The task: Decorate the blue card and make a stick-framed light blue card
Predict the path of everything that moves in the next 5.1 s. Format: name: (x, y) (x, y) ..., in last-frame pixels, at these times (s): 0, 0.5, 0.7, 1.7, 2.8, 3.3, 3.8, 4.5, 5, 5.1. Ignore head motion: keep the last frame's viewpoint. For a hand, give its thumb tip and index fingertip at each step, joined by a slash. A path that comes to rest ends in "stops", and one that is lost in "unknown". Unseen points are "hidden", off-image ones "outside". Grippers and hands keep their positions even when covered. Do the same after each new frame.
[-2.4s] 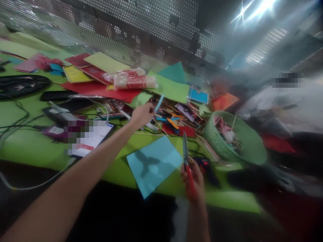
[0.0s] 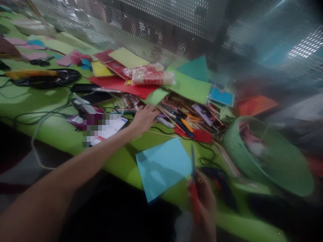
red-handled scissors: (195, 185) (193, 184) (191, 186) (186, 185) stops
left hand: (155, 119)/(158, 117) (170, 122)/(170, 125) (171, 123)/(170, 124) (173, 119)/(174, 121) (157, 121)/(160, 122) (169, 116)/(169, 119) (169, 117)/(168, 121) (168, 118)/(168, 119) (122, 148)/(117, 151) (141, 139)/(137, 143)
right hand: (188, 189)/(193, 172) (185, 192)/(192, 173) (184, 194)/(191, 173) (185, 196)/(187, 175) stops

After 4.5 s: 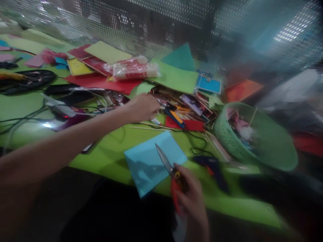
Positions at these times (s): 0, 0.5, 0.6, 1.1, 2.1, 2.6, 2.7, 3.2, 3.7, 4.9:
red-handled scissors: (174, 177) (173, 176) (175, 176) (175, 176) (184, 175) (181, 175) (180, 176) (179, 177) (179, 175) (175, 175)
left hand: (155, 112)/(156, 114) (106, 148)/(102, 152) (126, 137)/(124, 141) (166, 122)/(167, 123) (147, 149)/(146, 147) (160, 126)/(164, 124) (172, 131)/(177, 128) (172, 121)/(171, 118) (172, 117)/(173, 120) (164, 123)/(166, 120)
right hand: (172, 188)/(173, 168) (174, 187)/(173, 167) (174, 187)/(175, 167) (173, 188)/(174, 165) (178, 186)/(184, 165) unknown

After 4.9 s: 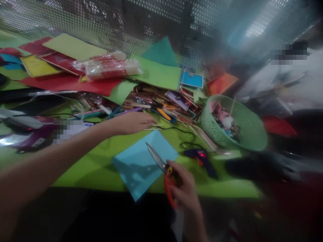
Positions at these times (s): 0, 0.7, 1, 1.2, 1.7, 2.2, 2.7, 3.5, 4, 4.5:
red-handled scissors: (167, 172) (163, 173) (162, 174) (161, 174) (159, 173) (159, 174) (161, 175) stops
left hand: (152, 122)/(153, 119) (156, 114)/(159, 114) (156, 113)/(160, 114) (163, 118)/(165, 117) (165, 119)/(167, 122) (165, 120)/(166, 122) (115, 132)/(115, 136) (151, 121)/(153, 123) stops
right hand: (166, 183)/(166, 163) (164, 185)/(164, 165) (164, 185)/(163, 165) (162, 187)/(162, 166) (160, 188)/(160, 166) (160, 189)/(160, 166) (163, 190)/(163, 167) (163, 187)/(165, 165) (163, 188)/(164, 165) (162, 190)/(164, 165)

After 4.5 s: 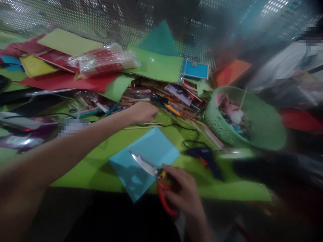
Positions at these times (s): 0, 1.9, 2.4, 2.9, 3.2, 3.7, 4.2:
red-handled scissors: (159, 176) (170, 170) (179, 135) (170, 111) (173, 116) (183, 107) (165, 99)
light blue card: (143, 162) (143, 162) (143, 162) (143, 162) (147, 161) (138, 166) (132, 167)
right hand: (161, 193)/(162, 167) (169, 180)/(172, 159) (184, 137)/(181, 120) (176, 119)/(171, 108) (177, 120)/(176, 110) (185, 111)/(186, 98) (169, 103)/(168, 94)

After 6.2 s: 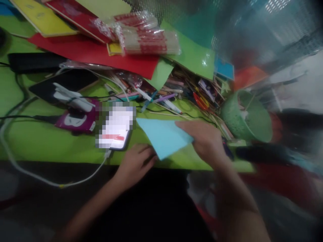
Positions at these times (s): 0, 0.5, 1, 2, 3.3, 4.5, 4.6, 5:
light blue card: (166, 136) hidden hidden (178, 141) (180, 134) stops
thin wooden stick: hidden hidden hidden (178, 116) (176, 125) stops
left hand: (157, 155)/(157, 156) (156, 158)/(159, 157) (157, 150)/(161, 141) (163, 148)/(168, 136) (162, 142)/(162, 129) stops

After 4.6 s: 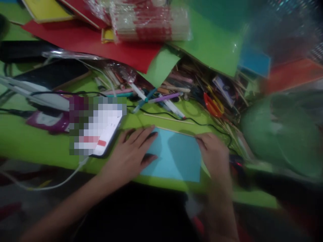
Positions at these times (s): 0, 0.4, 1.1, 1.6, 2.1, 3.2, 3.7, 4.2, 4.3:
dark blue hot glue gun: (237, 165) (237, 165) (237, 165) (237, 165) (240, 171) (197, 186) (185, 181) (183, 180) (183, 179)
thin wooden stick: (177, 132) (177, 132) (179, 126) (179, 120) stops
left hand: (155, 152)/(158, 136) (154, 152)/(159, 136) (154, 161)/(163, 148) (159, 157)/(169, 144) (150, 159)/(166, 147) (150, 152)/(159, 142) stops
right hand: (199, 139)/(194, 140) (197, 139)/(195, 139) (203, 135)/(198, 133) (244, 176)/(249, 169) (243, 185)/(242, 178) (188, 195)/(189, 196) (182, 189)/(181, 183) unknown

